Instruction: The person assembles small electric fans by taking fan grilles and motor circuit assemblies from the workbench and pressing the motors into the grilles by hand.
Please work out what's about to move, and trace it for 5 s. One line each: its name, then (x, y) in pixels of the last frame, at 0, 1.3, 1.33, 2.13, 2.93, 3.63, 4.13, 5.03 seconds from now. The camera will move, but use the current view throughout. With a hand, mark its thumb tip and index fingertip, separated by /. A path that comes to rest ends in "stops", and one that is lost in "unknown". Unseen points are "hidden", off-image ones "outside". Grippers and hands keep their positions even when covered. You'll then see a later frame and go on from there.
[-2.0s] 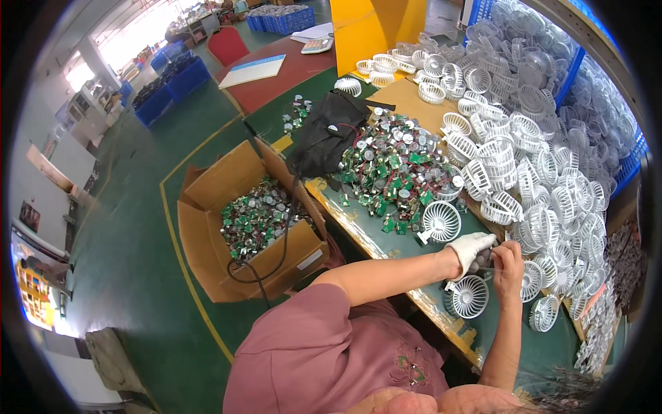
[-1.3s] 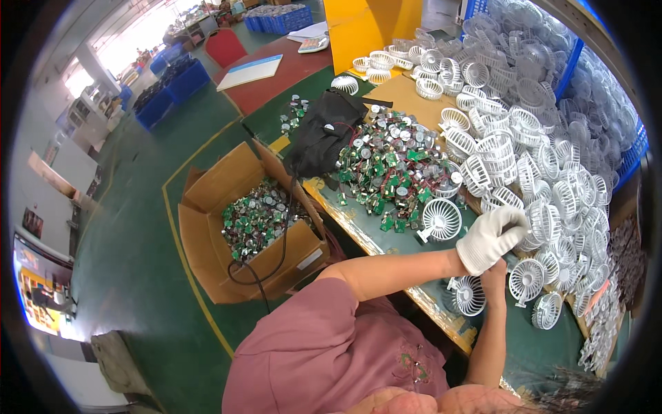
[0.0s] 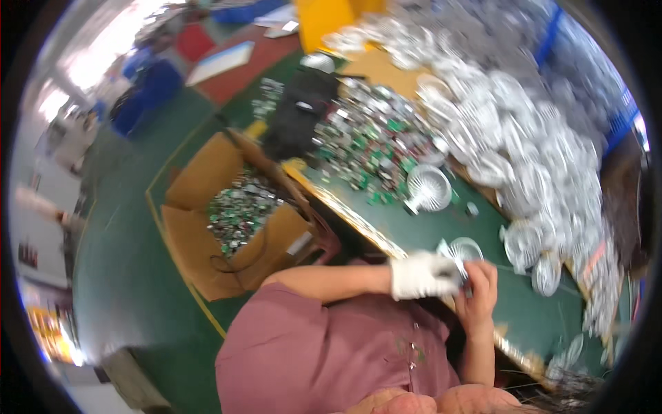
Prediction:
white fan grille: (464, 254) (463, 271) (463, 272) (490, 298) (562, 321) stops
white fan grille: (522, 244) (522, 244) (522, 244) (522, 244) (522, 244) (523, 237) (473, 282) (468, 282)
motor with wired circuit board: (462, 274) (469, 271) (468, 271) (492, 294) (560, 318) stops
motor with wired circuit board: (472, 209) (472, 209) (472, 209) (472, 209) (470, 195) (467, 179) (454, 267) (465, 283)
left hand: (454, 288)/(451, 279) (439, 281)/(453, 263) (438, 279)/(451, 263) (451, 261)/(458, 246) (466, 213)/(463, 203) (464, 185)/(468, 170) (454, 271)/(461, 246) (446, 284)/(457, 275)
right hand: (455, 282)/(465, 263) (459, 280)/(467, 268) (459, 280)/(466, 268) (487, 303)/(493, 295) (453, 358)/(467, 345) (534, 261)/(536, 255) (446, 298)/(459, 286) (464, 290)/(471, 284)

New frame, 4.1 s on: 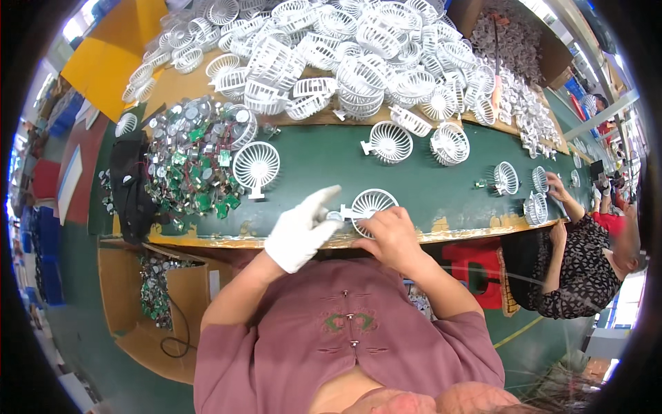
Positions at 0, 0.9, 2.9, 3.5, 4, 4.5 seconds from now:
white fan grille: (373, 212) (369, 215) (475, 183) stops
white fan grille: (255, 165) (255, 165) (342, 195) (343, 195) (363, 206) (375, 209)
motor with wired circuit board: (334, 217) (369, 216) (469, 184) stops
left hand: (337, 221)/(332, 191) (349, 231)/(353, 217) (273, 119)/(270, 118) (260, 37)/(275, 51) (324, 155)/(312, 170) (336, 147)/(327, 145)
right hand: (359, 243)/(361, 226) (372, 224)/(374, 214) (367, 217)/(363, 201) (367, 216)/(364, 199) (370, 234)/(377, 226) (375, 238)/(382, 232)

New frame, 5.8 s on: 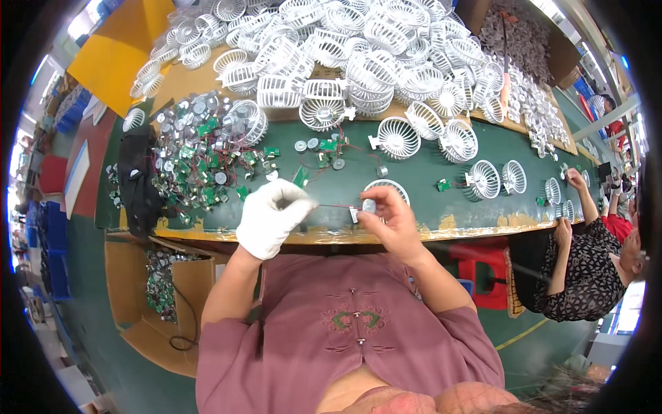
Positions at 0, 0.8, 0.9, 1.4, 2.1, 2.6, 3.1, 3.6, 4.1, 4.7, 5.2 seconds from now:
white fan grille: (386, 197) (382, 203) (381, 204) (380, 206) (488, 178) (498, 165) (504, 160) stops
white fan grille: (458, 141) (458, 141) (458, 141) (458, 141) (458, 141) (458, 141) (461, 136) (455, 140) (376, 206) (372, 210) (368, 212)
motor with wired circuit board: (368, 206) (388, 206) (384, 204) (377, 204) (484, 180) (493, 168) (499, 162) stops
motor with wired circuit board: (383, 171) (383, 171) (383, 171) (383, 171) (380, 164) (378, 159) (319, 108) (226, 112) (311, 190) (373, 212) (368, 213)
left hand: (312, 204)/(308, 202) (372, 232)/(369, 201) (372, 230)/(369, 205) (358, 223)/(361, 211) (383, 189)/(391, 172) (376, 166)/(375, 156) (320, 109)/(315, 95) (243, 116)/(224, 98) (315, 198)/(309, 177) (359, 233)/(357, 211) (352, 231)/(347, 221)
right hand: (357, 216)/(357, 198) (386, 213)/(388, 194) (386, 212)/(386, 195) (382, 218)/(383, 209) (481, 189)/(484, 178) (485, 179)/(493, 163) (448, 156)/(452, 154) (441, 156)/(444, 154) (357, 236)/(361, 217) (378, 215)/(376, 200) (371, 225)/(367, 209)

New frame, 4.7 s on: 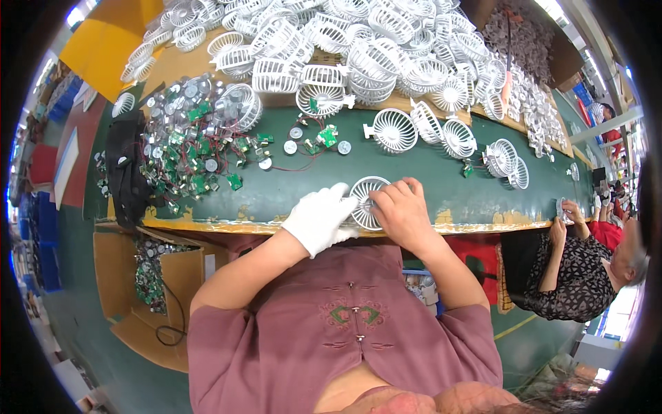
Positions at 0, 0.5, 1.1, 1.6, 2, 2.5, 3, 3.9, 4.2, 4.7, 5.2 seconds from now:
white fan grille: (394, 130) (394, 130) (394, 130) (392, 142) (372, 196) (373, 199) (373, 195) (366, 197) (370, 199) (374, 201) (376, 199)
motor with wired circuit board: (291, 147) (291, 147) (291, 145) (283, 100) (272, 138) (246, 159) (358, 206) (364, 198) (367, 199) (371, 201) (376, 200)
left hand: (354, 225)/(353, 202) (348, 222)/(342, 212) (293, 163)/(297, 148) (283, 115)/(285, 101) (265, 138)/(266, 125) (245, 163)/(250, 144) (360, 224)/(354, 187) (344, 217)/(350, 203) (343, 220)/(353, 203) (348, 223)/(357, 204) (356, 226)/(356, 211)
right hand: (375, 207)/(373, 192) (367, 217)/(363, 200) (383, 175)/(384, 155) (407, 168)/(405, 168) (371, 231)/(377, 228) (371, 233)/(376, 219) (364, 223)/(363, 200) (368, 213)/(367, 196) (370, 235)/(369, 201) (373, 233)/(371, 201) (376, 231)/(377, 208)

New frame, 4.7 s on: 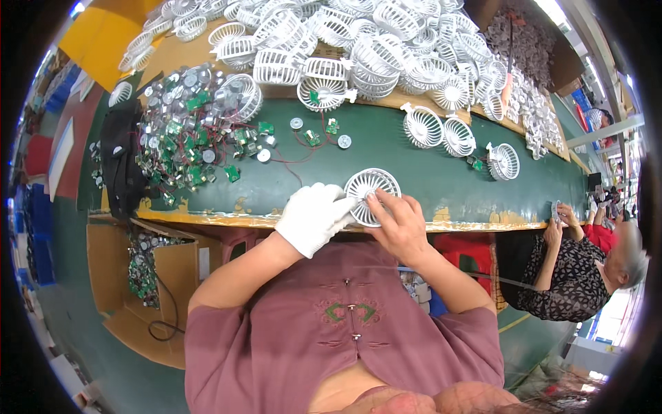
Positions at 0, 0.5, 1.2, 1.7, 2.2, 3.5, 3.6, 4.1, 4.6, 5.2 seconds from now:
white fan grille: (372, 197) (374, 194) (374, 190) (376, 192) (372, 191) (525, 174) stops
white fan grille: (423, 127) (423, 127) (423, 127) (423, 127) (423, 127) (403, 154) (384, 181) (377, 183) (368, 186) (366, 193)
motor with wired circuit board: (369, 197) (376, 194) (373, 191) (376, 195) (368, 192) (521, 175) stops
motor with wired circuit board: (344, 141) (344, 141) (344, 141) (344, 141) (344, 141) (305, 78) (312, 104) (353, 200) (378, 187) (374, 191)
left hand: (346, 218)/(355, 199) (354, 221)/(355, 206) (355, 221)/(354, 206) (358, 220)/(367, 189) (363, 218)/(362, 182) (310, 90)/(307, 68) (308, 119)/(300, 88) (336, 206)/(332, 175) (346, 213)/(349, 186) (339, 209)/(346, 195)
right hand: (371, 229)/(370, 197) (374, 226)/(376, 204) (370, 224)/(368, 195) (369, 226)/(369, 201) (369, 224)/(372, 193) (399, 176)/(407, 172) (388, 208)/(395, 201) (338, 233)/(343, 197) (364, 197)/(372, 195) (358, 204)/(363, 196)

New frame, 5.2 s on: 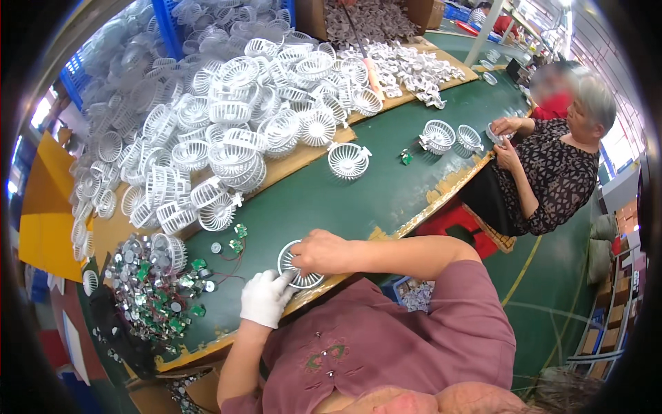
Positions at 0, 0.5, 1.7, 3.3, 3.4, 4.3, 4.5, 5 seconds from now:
white fan grille: (301, 264) (381, 191) (405, 161) stops
white fan grille: (348, 160) (348, 160) (306, 267) (316, 247) (315, 242) (355, 151) stops
white fan grille: hidden (239, 172) (239, 172) (239, 172) (239, 172) (239, 172) (244, 167) (268, 179)
motor with wired circuit board: (299, 264) (373, 195) (395, 167) stops
motor with wired circuit board: (216, 247) (216, 247) (249, 285) (319, 247) (319, 242) (352, 154) stops
motor with wired circuit board: (209, 286) (209, 286) (209, 286) (209, 286) (209, 286) (236, 264) (242, 259) (167, 205)
left hand: (291, 288)/(290, 274) (262, 279)/(253, 266) (251, 284)/(249, 268) (305, 278)/(298, 268) (301, 276)/(292, 265) (235, 272)/(226, 264) (250, 260)/(243, 253) (174, 207)/(166, 197)
right hand: (303, 274)/(303, 266) (380, 196)/(378, 190) (325, 248)/(316, 248) (323, 257)/(312, 251) (324, 249)/(313, 242) (238, 184)/(226, 179) (263, 187)/(247, 187) (283, 193)/(276, 178)

